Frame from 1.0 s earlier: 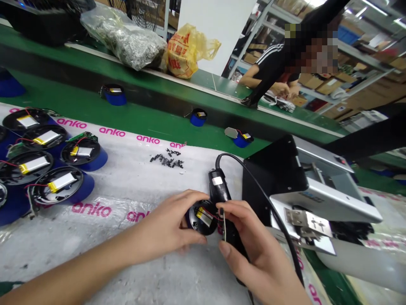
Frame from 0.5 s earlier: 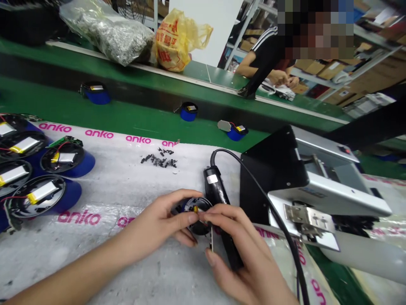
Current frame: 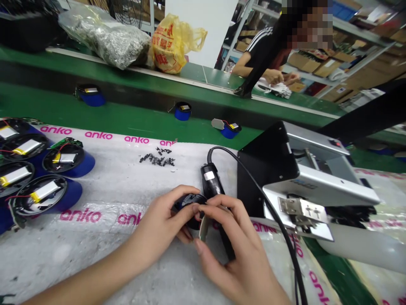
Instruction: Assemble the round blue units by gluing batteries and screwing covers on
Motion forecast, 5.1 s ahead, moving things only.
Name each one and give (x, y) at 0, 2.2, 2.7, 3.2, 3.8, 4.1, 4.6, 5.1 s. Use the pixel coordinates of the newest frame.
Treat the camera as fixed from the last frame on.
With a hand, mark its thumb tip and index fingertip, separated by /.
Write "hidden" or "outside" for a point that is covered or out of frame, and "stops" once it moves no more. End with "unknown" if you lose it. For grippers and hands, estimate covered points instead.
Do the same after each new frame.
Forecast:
round silver-backed circuit board: (204, 228) hidden hidden (199, 213) (197, 216) (196, 216) hidden hidden
round black cover: hidden hidden hidden hidden (228, 226) (224, 227) (197, 217) (194, 217)
right hand: (205, 235)/(199, 211) outside outside unknown

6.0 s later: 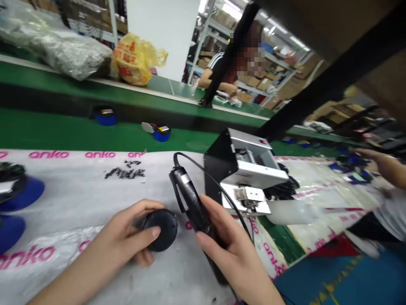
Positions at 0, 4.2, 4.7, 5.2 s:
round blue unit housing with battery: (157, 230) (177, 250) (178, 245) (176, 241)
round black cover: (160, 230) (185, 250) (179, 244) (180, 238)
black electric screwdriver: (198, 219) hidden outside (322, 269)
left hand: (168, 221)/(165, 209) (194, 285)/(194, 236) (179, 265)/(190, 218) (185, 256)/(190, 221)

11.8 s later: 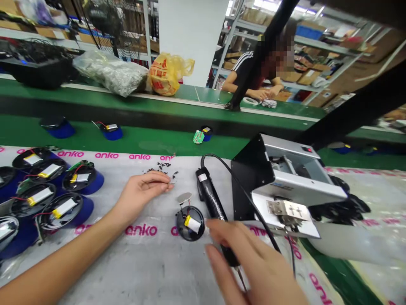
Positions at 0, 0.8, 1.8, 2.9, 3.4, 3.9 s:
round silver-backed circuit board: (184, 197) (177, 200) (171, 202) (200, 225) (195, 230) (183, 219)
left hand: (169, 186)/(168, 183) (167, 186)/(165, 189) (166, 186)/(166, 192) (185, 243)/(196, 208) (188, 211)/(191, 207) (181, 228)/(191, 202)
right hand: (209, 249)/(200, 229) (183, 216)/(178, 189) (177, 217)/(171, 192) (193, 236)/(191, 214) (194, 240)/(188, 217) (182, 230)/(176, 216)

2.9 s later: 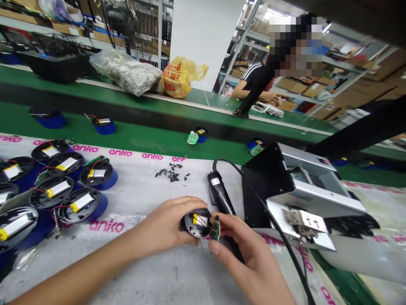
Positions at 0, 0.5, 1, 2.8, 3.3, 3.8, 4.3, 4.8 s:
round silver-backed circuit board: (216, 229) (211, 233) (198, 220) hidden hidden hidden (200, 221) (202, 227)
round black cover: hidden hidden hidden hidden hidden (391, 254) (224, 208) (218, 204)
left hand: (201, 246)/(212, 211) (204, 214)/(205, 209) (198, 230)/(206, 204) unknown
right hand: (211, 239)/(209, 217) (211, 243)/(206, 220) (199, 232)/(194, 217) outside (318, 189)/(327, 184) (348, 245)/(368, 215) (227, 236)/(223, 230) (226, 221)/(215, 214)

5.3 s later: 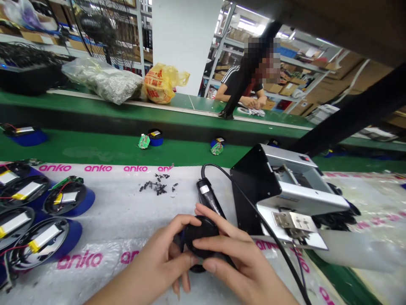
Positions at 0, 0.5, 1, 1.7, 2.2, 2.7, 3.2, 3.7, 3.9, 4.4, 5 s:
black electric screwdriver: (211, 206) (211, 206) (211, 206) (211, 206) (211, 206) (211, 206) (211, 206) (211, 206) (211, 206) (222, 219) hidden
round blue unit housing with battery: (192, 248) (192, 238) (191, 239) (191, 239) (192, 239) (185, 242) (184, 243) (183, 243) (185, 240) (195, 238) (221, 236)
round black cover: (202, 236) (218, 245) (224, 248) (218, 248) (214, 237) (194, 240) (194, 241) (195, 242) (196, 237) (197, 236) (224, 236)
left hand: (198, 251)/(197, 223) (200, 241)/(196, 219) (200, 241)/(195, 222) (198, 242)/(194, 224) (191, 235)/(194, 223) (187, 238)/(196, 225) (183, 243)/(196, 224) (188, 253)/(198, 225) (193, 254)/(197, 223) (207, 230)/(196, 221) (242, 232)/(224, 223)
right hand: (204, 261)/(193, 243) (224, 266)/(217, 227) (217, 264)/(216, 229) (208, 259)/(209, 217) (206, 254)/(206, 214) (194, 258)/(187, 219) (199, 256)/(187, 217) (200, 253)/(191, 218) (200, 252)/(189, 217) (222, 249)/(220, 209) unknown

